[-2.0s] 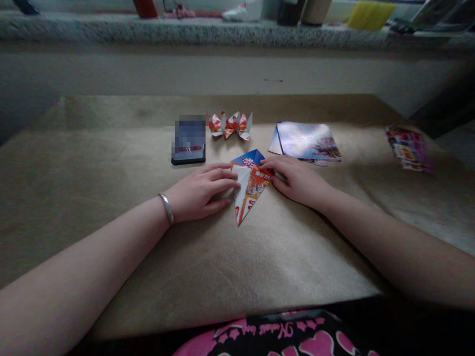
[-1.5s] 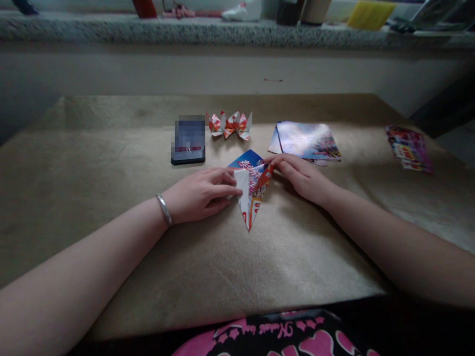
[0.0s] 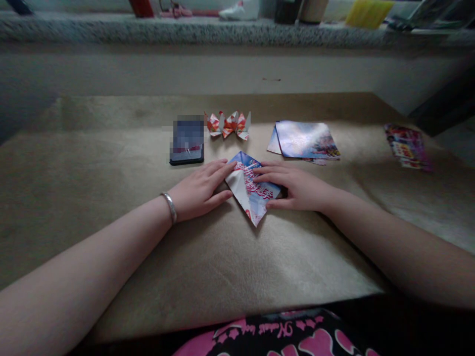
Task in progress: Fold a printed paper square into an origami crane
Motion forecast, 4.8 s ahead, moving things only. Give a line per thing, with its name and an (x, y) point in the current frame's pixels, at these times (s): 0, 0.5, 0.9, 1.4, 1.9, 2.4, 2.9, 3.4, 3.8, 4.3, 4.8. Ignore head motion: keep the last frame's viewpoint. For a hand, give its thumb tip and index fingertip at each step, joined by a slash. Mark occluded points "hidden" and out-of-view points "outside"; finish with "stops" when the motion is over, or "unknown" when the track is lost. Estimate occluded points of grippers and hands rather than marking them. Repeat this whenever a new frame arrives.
colorful printed paper square: (251, 186) (253, 188) (254, 192) (254, 193) (254, 191) (254, 182) (252, 183) (249, 169) stops
left hand: (231, 192)/(236, 166) (233, 194)/(241, 174) (235, 198)/(240, 182) (237, 204)/(235, 195) (236, 203)/(248, 195) (229, 186)/(232, 189) (220, 189)/(224, 189) (216, 182)/(211, 185) (224, 176)/(219, 171) (218, 177)/(221, 171) (220, 175)/(222, 171)
right hand: (265, 207)/(252, 183) (266, 204)/(252, 179) (267, 206)/(252, 183) (269, 207)/(252, 184) (267, 202)/(254, 182) (271, 185)/(261, 176) (282, 191)/(271, 185) (283, 177)/(283, 181) (273, 175)/(280, 176) (279, 175)/(277, 172) (282, 181)/(280, 183)

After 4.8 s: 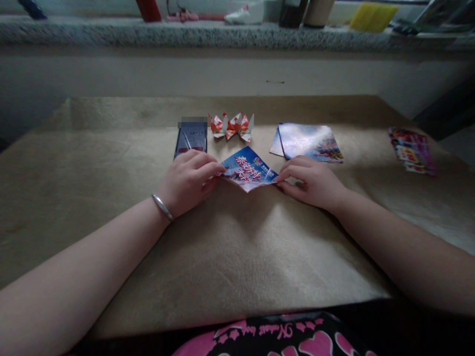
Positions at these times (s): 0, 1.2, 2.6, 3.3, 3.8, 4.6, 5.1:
colorful printed paper square: (248, 169) (243, 177) (240, 173) (240, 174) (239, 174) (243, 170) (243, 170)
left hand: (219, 176)/(222, 172) (230, 199)/(231, 199) (240, 201)/(229, 205) (230, 191)/(225, 192) (229, 187)/(224, 188) (234, 196)/(236, 187) (233, 196)/(235, 187)
right hand: (281, 183)/(278, 186) (269, 196)/(266, 197) (268, 197)/(264, 198) (268, 192)/(265, 191) (264, 196)/(256, 194) (268, 192)/(260, 190) (267, 189)/(257, 187)

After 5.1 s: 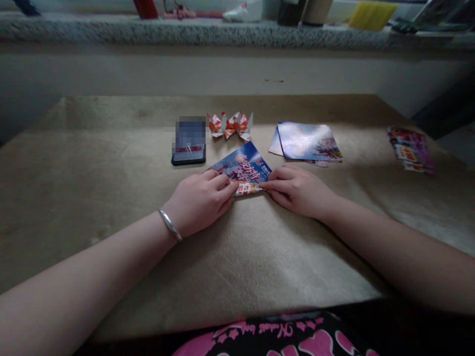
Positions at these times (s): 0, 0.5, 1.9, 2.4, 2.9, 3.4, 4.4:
left hand: (234, 198)/(236, 188) (234, 197)/(236, 189) (236, 199)/(241, 189) (235, 201)/(244, 188) (242, 211)/(251, 187) (243, 211)/(251, 191) (241, 215)/(255, 193)

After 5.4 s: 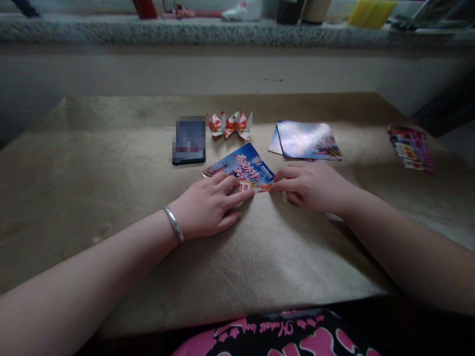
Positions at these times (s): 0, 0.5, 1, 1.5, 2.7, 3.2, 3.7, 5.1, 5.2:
left hand: (241, 213)/(253, 192) (241, 213)/(253, 192) (240, 213)/(252, 193) (240, 213)/(253, 193) (241, 210)/(255, 192) (244, 209)/(254, 194) (235, 205)/(244, 199) (215, 202)/(223, 212) (214, 203)/(219, 213)
right hand: (286, 190)/(269, 192) (293, 186)/(281, 192) (299, 185)/(285, 192) (303, 184)/(289, 193) (270, 197)/(253, 195) (276, 197)/(257, 196) stops

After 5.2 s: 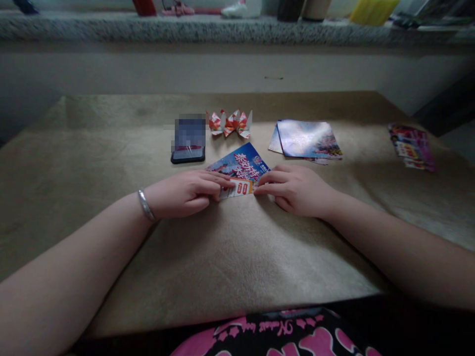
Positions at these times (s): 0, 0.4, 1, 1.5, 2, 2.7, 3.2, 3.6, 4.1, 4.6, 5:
colorful printed paper square: (243, 172) (243, 170) (245, 172) (245, 173) (248, 168) (260, 188) (250, 187) (247, 186) (246, 183) (256, 179) (261, 179)
left hand: (210, 199)/(214, 209) (223, 199)/(240, 198) (216, 195)/(228, 203) (212, 191)/(217, 204) (227, 190)/(241, 182) (221, 188)/(240, 195) (223, 187)/(234, 177) (231, 195)/(240, 178) (230, 192)/(241, 182) (233, 193)/(242, 184) (232, 195)/(243, 185)
right hand: (273, 194)/(255, 194) (270, 197)/(253, 194) (283, 186)/(273, 194) (295, 181)/(289, 192) (290, 174)/(274, 174) (285, 176)/(270, 171) (288, 182)/(270, 181) (277, 191)/(265, 180) (276, 195)/(268, 194) (278, 193)/(279, 198) (277, 189)/(283, 195)

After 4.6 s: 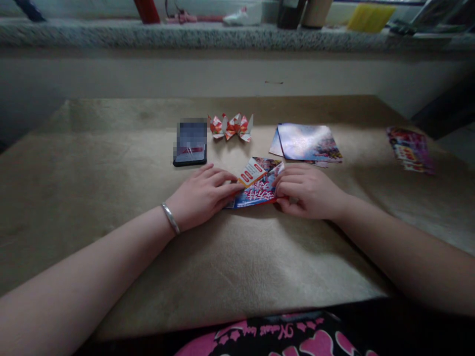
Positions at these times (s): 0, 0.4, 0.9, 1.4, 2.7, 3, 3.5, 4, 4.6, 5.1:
colorful printed paper square: (258, 184) (263, 184) (264, 184) (268, 181) (264, 177) (260, 178) (260, 178) (257, 178) (256, 179) (252, 182)
left hand: (235, 197)/(245, 188) (235, 200)/(245, 190) (236, 196)/(245, 188) (232, 199)/(246, 192) (236, 216)/(253, 199) (237, 216)/(253, 198) (238, 213)/(253, 195) (234, 209)/(250, 196) stops
right hand: (279, 198)/(281, 203) (279, 194)/(284, 200) (271, 180)/(280, 186) (276, 178)/(281, 183) (269, 186)/(264, 181) (262, 189)/(262, 188) (262, 187)/(265, 186) (259, 186)/(264, 187) (259, 185)/(264, 184) (250, 190)/(257, 188)

